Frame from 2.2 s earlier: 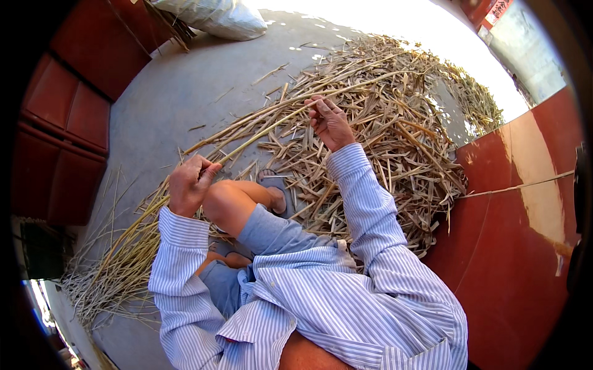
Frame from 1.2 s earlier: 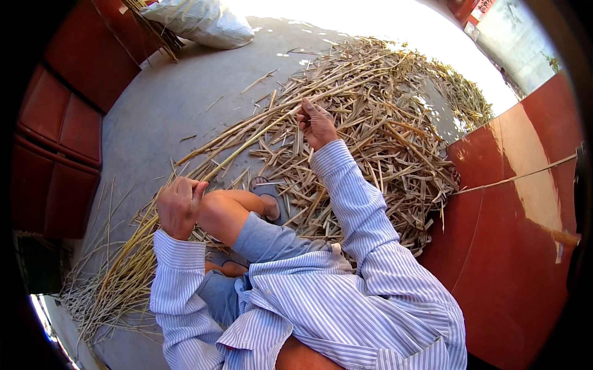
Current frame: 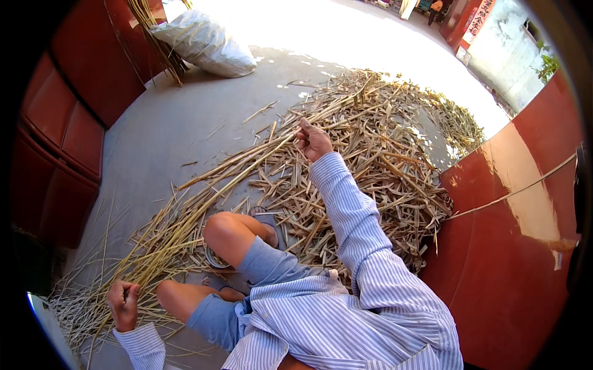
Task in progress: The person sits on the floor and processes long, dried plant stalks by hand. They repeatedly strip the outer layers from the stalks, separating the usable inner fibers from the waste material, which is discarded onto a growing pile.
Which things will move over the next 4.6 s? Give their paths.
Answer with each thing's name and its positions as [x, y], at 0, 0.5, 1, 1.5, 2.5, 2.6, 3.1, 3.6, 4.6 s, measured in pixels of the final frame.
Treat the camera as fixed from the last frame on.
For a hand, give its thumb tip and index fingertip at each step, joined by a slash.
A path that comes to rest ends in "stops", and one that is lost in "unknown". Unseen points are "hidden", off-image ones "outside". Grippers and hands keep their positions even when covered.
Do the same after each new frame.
thin yellow stalk with leafy tip: [222, 191] [207, 186] [201, 185] [182, 175] [179, 191] [159, 194] [170, 182] [179, 162] [189, 156]
left hand: [136, 284]/[131, 289] [180, 228]/[174, 228] [170, 234]/[165, 233] [162, 207]/[159, 208] [161, 213]/[158, 214] [157, 209]/[154, 211] [161, 200]/[156, 203] [165, 187]/[161, 190] [168, 185]/[164, 188]
right hand: [305, 118]/[303, 125] [224, 158]/[223, 167] [244, 136]/[246, 144] [238, 134]/[235, 139] [183, 211]/[182, 209] [173, 191]/[168, 185] [175, 163]/[177, 168] [204, 126]/[202, 130] [221, 115]/[220, 120]

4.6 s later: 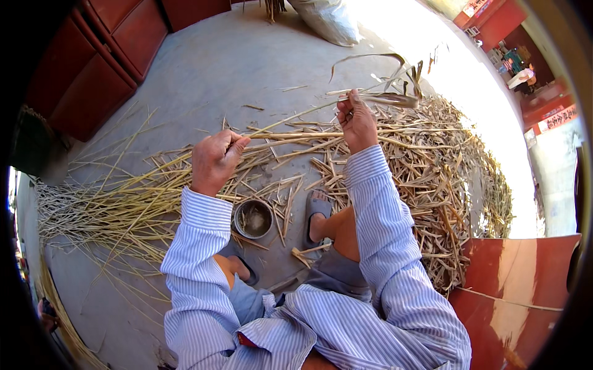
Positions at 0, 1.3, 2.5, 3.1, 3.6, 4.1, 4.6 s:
thin yellow stalk with leafy tip: [289, 118] [285, 127] [297, 127] [291, 137] [302, 137] [289, 144] [285, 146]
left hand: [247, 141]/[238, 142] [234, 155]/[224, 156] [241, 161]/[231, 162] [242, 171]/[231, 170] [230, 174]/[220, 174] [226, 176]/[217, 175] [209, 194]/[204, 192]
right hand: [347, 92]/[342, 96] [345, 94]/[342, 99] [365, 94]/[363, 101] [346, 100]/[343, 104] [384, 99]/[381, 104] [357, 119]/[360, 115] [402, 143]/[406, 142]

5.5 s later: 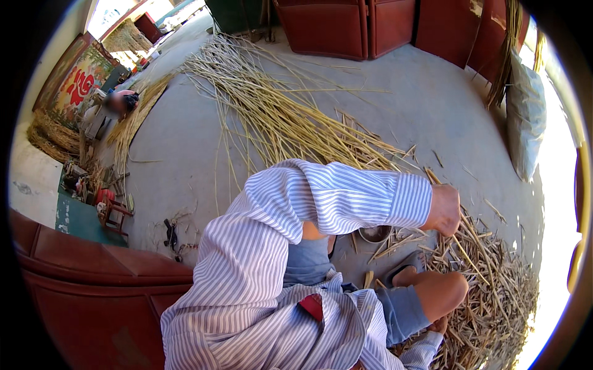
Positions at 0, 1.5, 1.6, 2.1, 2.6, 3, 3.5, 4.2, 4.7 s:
thick long dried stalk: [463, 252] [492, 202] [498, 211] [514, 253] [524, 279] [526, 313] [519, 303] [507, 274] [509, 283]
left hand: [429, 216]/[434, 217] [445, 206]/[456, 192] [457, 203]/[463, 187] [476, 176]/[468, 166] [473, 201]/[483, 188] [497, 245]/[501, 230] [475, 223]/[468, 206] [471, 222]/[476, 213] [473, 235]/[475, 223]
right hand: [450, 301]/[446, 298] [483, 229]/[479, 226] [485, 232]/[482, 227] [486, 229]/[487, 222] [501, 234]/[494, 228] [496, 238]/[490, 231] [497, 264]/[494, 257] [480, 295]/[477, 291] [489, 247]/[483, 243]

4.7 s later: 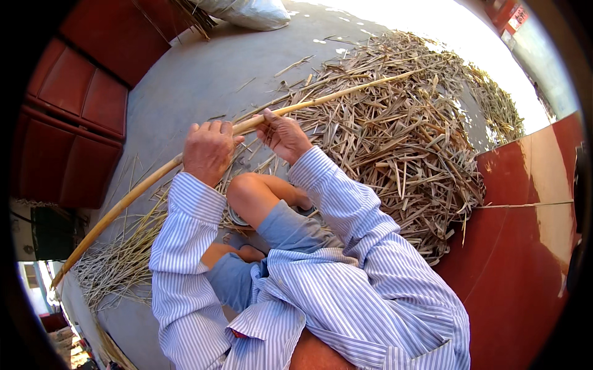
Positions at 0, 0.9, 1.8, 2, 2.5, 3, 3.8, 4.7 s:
thick long dried stalk: [243, 127] [275, 130] [273, 139] [276, 139] [260, 113] [268, 127] [256, 135] [252, 140]
left hand: [234, 137]/[218, 135] [175, 161]/[167, 174] [220, 180]/[207, 183] [223, 183]/[208, 181] [165, 204]/[159, 209] [199, 207]/[188, 213] [205, 188]/[193, 193] [195, 208]/[180, 216]
right hand: [278, 105]/[271, 111] [380, 89]/[374, 87] [347, 92]/[338, 92] [347, 91]/[340, 92] [376, 45]/[366, 46] [371, 37]/[364, 38] [364, 61]/[349, 58] [333, 72]/[326, 71]

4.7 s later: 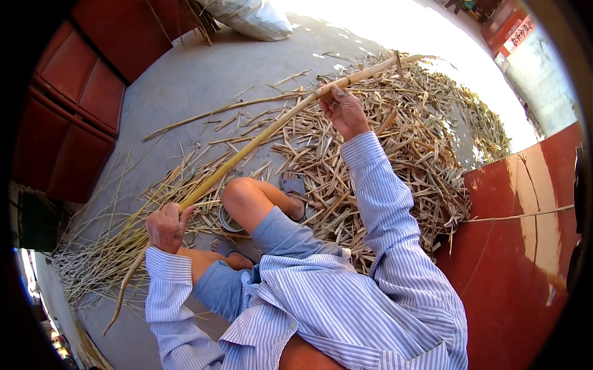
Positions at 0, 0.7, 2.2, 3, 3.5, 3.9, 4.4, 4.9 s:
thick long dried stalk: [255, 144] [246, 142] [260, 157] [277, 124] [268, 141] [177, 199] [199, 201] [254, 154]
left hand: [192, 209]/[175, 216] [191, 195]/[177, 193] [215, 200]/[203, 201] [167, 198]/[160, 200] [154, 215]/[143, 216] [137, 239]/[124, 241] [231, 186]/[219, 183] [212, 189]/[196, 190]
right hand: [335, 86]/[329, 85] [335, 90]/[328, 91] [342, 103]/[327, 108] [414, 83]/[405, 82] [384, 99]/[375, 96] [394, 105]/[388, 110] [313, 112]/[306, 115] [348, 103]/[339, 101]

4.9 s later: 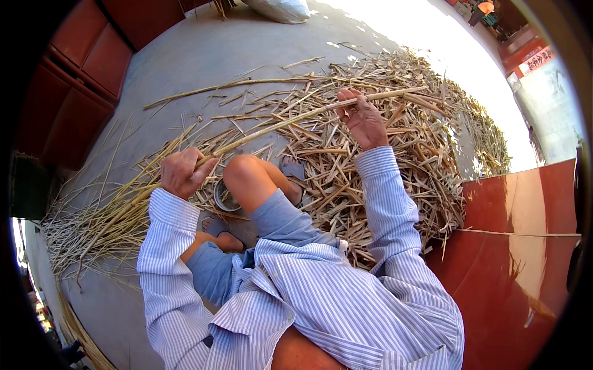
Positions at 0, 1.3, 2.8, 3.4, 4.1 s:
thick long dried stalk: [264, 131] [278, 122] [285, 114] [293, 106] [291, 118]
left hand: [215, 163]/[198, 162] [271, 130]/[264, 139] [244, 140]/[229, 143] [232, 142]/[217, 145] [235, 153]/[222, 156]
right hand: [367, 95]/[358, 91] [309, 98]/[301, 89] [366, 84]/[361, 85] [398, 84]/[391, 85] [391, 95]/[389, 97]

